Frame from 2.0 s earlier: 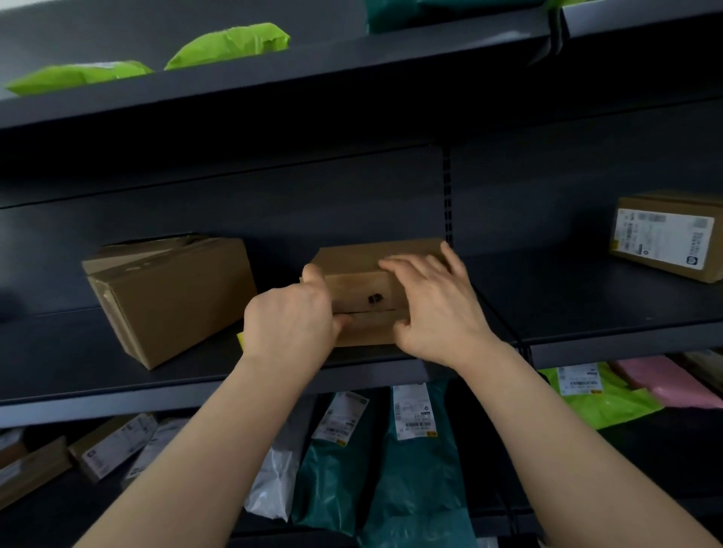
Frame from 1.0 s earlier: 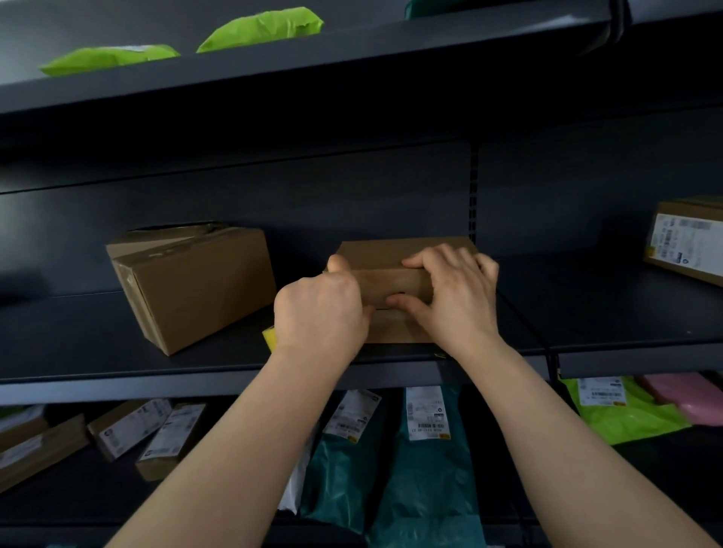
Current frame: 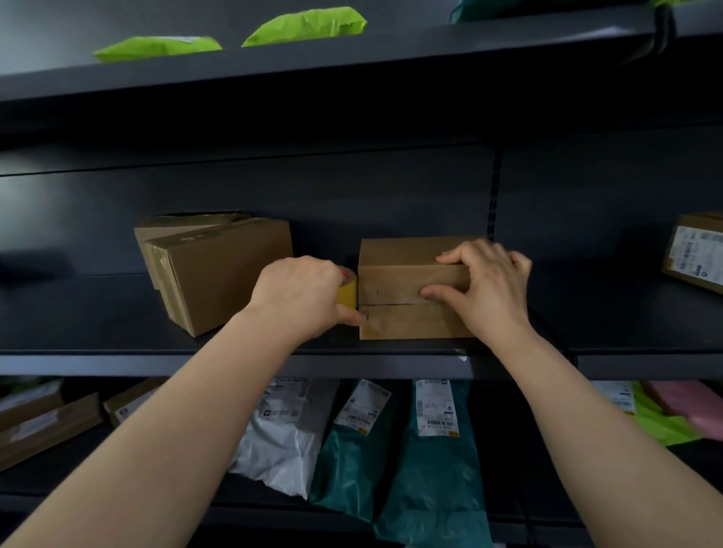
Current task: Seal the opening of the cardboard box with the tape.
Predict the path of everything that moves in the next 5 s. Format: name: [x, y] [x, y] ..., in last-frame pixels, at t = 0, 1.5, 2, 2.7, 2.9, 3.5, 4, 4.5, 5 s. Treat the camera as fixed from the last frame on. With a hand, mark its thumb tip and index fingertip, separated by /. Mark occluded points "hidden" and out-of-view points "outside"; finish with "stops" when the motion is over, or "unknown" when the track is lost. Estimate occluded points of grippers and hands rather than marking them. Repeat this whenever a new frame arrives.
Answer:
plain brown cardboard box: [424, 287] [438, 288] [433, 288] [446, 290] [446, 290] [450, 288] [460, 289] [449, 286] [452, 288]
yellow tape roll: [341, 292] [379, 320] [363, 318] [352, 321] [356, 320] [369, 328] [375, 325] [366, 319] [367, 309]
left hand: [367, 311]/[333, 294] [400, 356]/[383, 314] [393, 346]/[371, 316] [370, 350]/[352, 311] [385, 350]/[373, 291] [403, 351]/[390, 292] [411, 354]/[392, 292] [405, 343]/[361, 339] [404, 329]/[369, 321]
right hand: [417, 288]/[440, 262] [420, 261]/[424, 274] [441, 272]/[410, 232] [454, 270]/[431, 263] [456, 262]/[440, 265] [428, 285]/[385, 252] [469, 349]/[514, 274] [424, 353]/[427, 252] [432, 298]/[434, 258]

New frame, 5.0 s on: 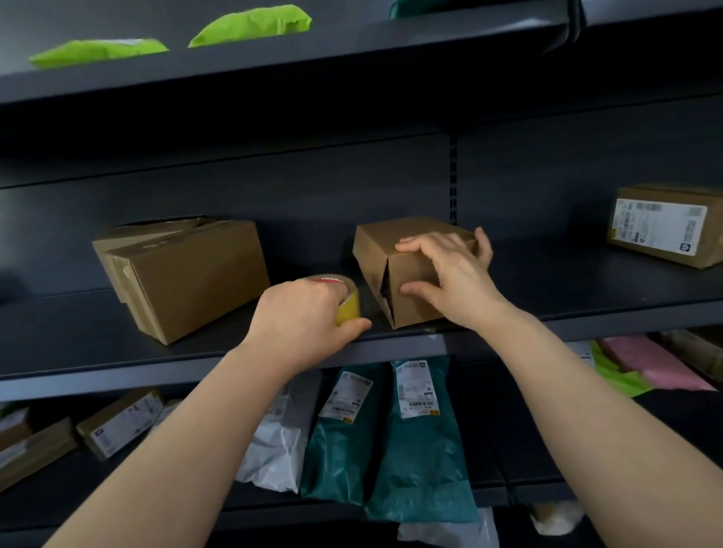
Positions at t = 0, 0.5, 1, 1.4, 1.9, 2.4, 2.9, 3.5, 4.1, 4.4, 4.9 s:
yellow tape roll: [337, 298] [353, 308] [373, 314] [370, 333] [412, 346] [497, 332] [536, 336] [483, 361] [533, 352] [484, 358] [454, 347]
left hand: [374, 314]/[340, 310] [396, 325]/[353, 311] [396, 336]/[364, 322] [413, 344]/[363, 329] [364, 297]/[389, 224] [445, 288]/[410, 237] [447, 285]/[420, 231] [455, 283]/[441, 226] [461, 283]/[439, 232] stops
right hand: [399, 283]/[398, 244] [400, 285]/[402, 246] [395, 334]/[419, 229] [394, 344]/[422, 318] [420, 307]/[435, 293] [522, 290]/[518, 305] [565, 277]/[564, 301] [504, 326]/[490, 293] [555, 356]/[532, 340] [511, 363]/[481, 314] [471, 339]/[472, 281]

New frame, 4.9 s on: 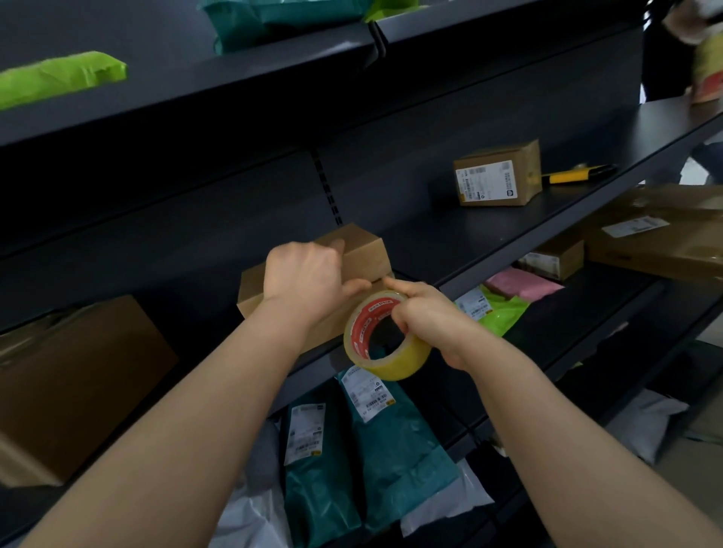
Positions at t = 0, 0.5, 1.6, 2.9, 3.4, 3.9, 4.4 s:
plain brown cardboard box: [319, 287] [308, 292] [355, 286] [370, 270] [370, 264] [344, 281] [355, 276]
yellow tape roll: [387, 334] [370, 332] [425, 305] [400, 333] [374, 326] [325, 349] [201, 381]
left hand: [373, 278]/[337, 236] [284, 323]/[287, 260] [335, 339]/[342, 248] [348, 304]/[347, 240] [401, 353]/[363, 327] [335, 370]/[313, 346] [232, 370]/[195, 349]
right hand: [398, 321]/[379, 272] [386, 321]/[367, 275] [445, 307]/[427, 266] [418, 320]/[413, 282] [365, 314]/[381, 277] [380, 338]/[324, 238] [383, 328]/[332, 242]

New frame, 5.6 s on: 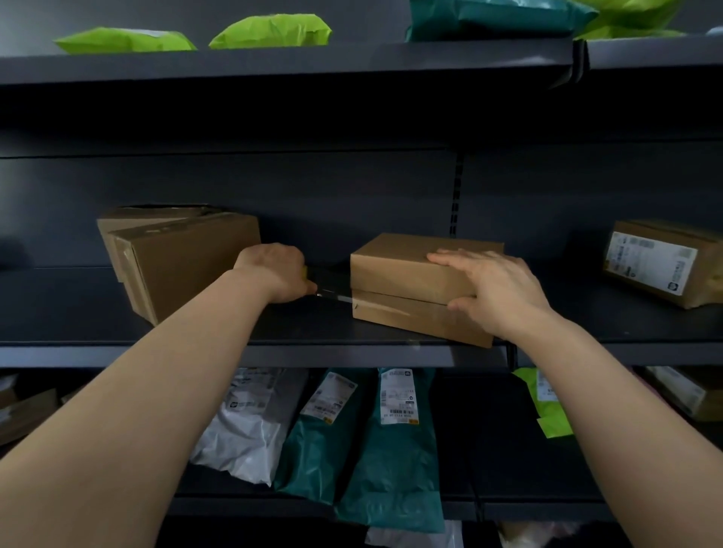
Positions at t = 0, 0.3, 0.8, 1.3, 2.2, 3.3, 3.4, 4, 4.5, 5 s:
plain brown cardboard box: [425, 287] [425, 288] [422, 287] [425, 287] [429, 288] [428, 287] [428, 287] [410, 280] [406, 282] [418, 282]
yellow tape roll: [303, 275] [305, 277] [309, 281] [319, 288] [330, 300] [324, 303] [322, 304] [317, 281] [314, 290] [305, 300]
left hand: [317, 283]/[295, 274] [320, 283]/[300, 277] [327, 286]/[299, 276] [322, 295]/[296, 263] [534, 388]/[499, 316] [330, 312]/[335, 277] [322, 310]/[327, 276] [342, 296]/[332, 266] [332, 317]/[321, 303] [325, 321]/[314, 283]
right hand: [447, 301]/[428, 245] [453, 294]/[429, 244] [481, 301]/[444, 250] [475, 310]/[455, 254] [486, 293]/[455, 255] [371, 297]/[346, 242] [352, 281]/[343, 238] [378, 277]/[380, 268] [374, 256]/[379, 247] [384, 259]/[372, 233]

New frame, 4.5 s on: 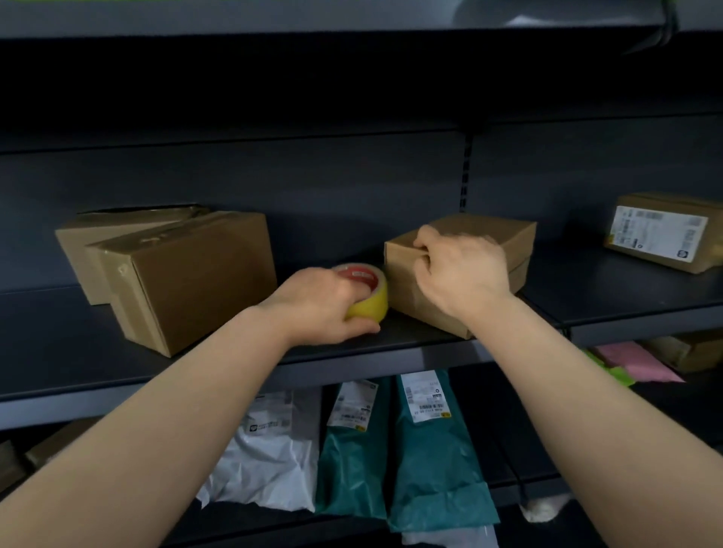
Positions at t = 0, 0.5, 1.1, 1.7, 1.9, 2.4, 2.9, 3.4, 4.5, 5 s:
plain brown cardboard box: [460, 273] [471, 273] [469, 268] [467, 271] [468, 275] [455, 274] [456, 276] [480, 280] [476, 277] [467, 276]
yellow tape roll: [360, 293] [343, 304] [337, 304] [344, 297] [346, 298] [359, 289] [367, 281] hidden [392, 278] [380, 294]
left hand: [385, 320]/[366, 306] [371, 326]/[345, 284] [361, 328]/[340, 280] [368, 322]/[344, 278] [369, 323]/[346, 279] [387, 309]/[362, 262] [396, 296]/[368, 255] [428, 299]/[400, 258] [413, 301]/[405, 247] [401, 311]/[397, 272]
right hand: [423, 248]/[422, 238] [432, 251]/[410, 223] [399, 271]/[377, 272] [387, 279]/[416, 293] [414, 243]/[385, 223] [430, 254]/[416, 231] [425, 299]/[418, 239] [399, 295]/[426, 244] [490, 258]/[478, 252] [498, 256]/[472, 248]

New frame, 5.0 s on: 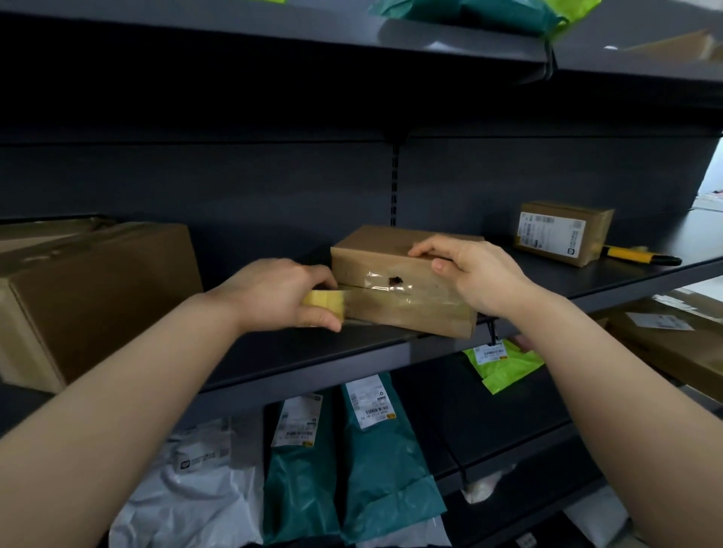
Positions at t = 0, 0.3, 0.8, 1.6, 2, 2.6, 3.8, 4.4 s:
plain brown cardboard box: [404, 280] [402, 278] [394, 281] [369, 281] [369, 278] [371, 280] [377, 270] [369, 271]
yellow tape roll: [322, 304] [306, 282] [311, 275] [293, 282] [284, 286] [298, 284] [299, 283] [270, 291]
left hand: [344, 319]/[337, 280] [336, 297]/[319, 243] [341, 284]/[312, 239] [320, 283]/[298, 239] [314, 281]/[312, 232] [326, 277]/[320, 230] [330, 294]/[303, 228] [289, 296]/[256, 275]
right hand: [431, 259]/[408, 253] [431, 258]/[403, 248] [432, 256]/[402, 249] [360, 282]/[385, 255] [392, 282]/[394, 241] [349, 270]/[362, 232] [337, 289]/[326, 236] [358, 286]/[337, 248]

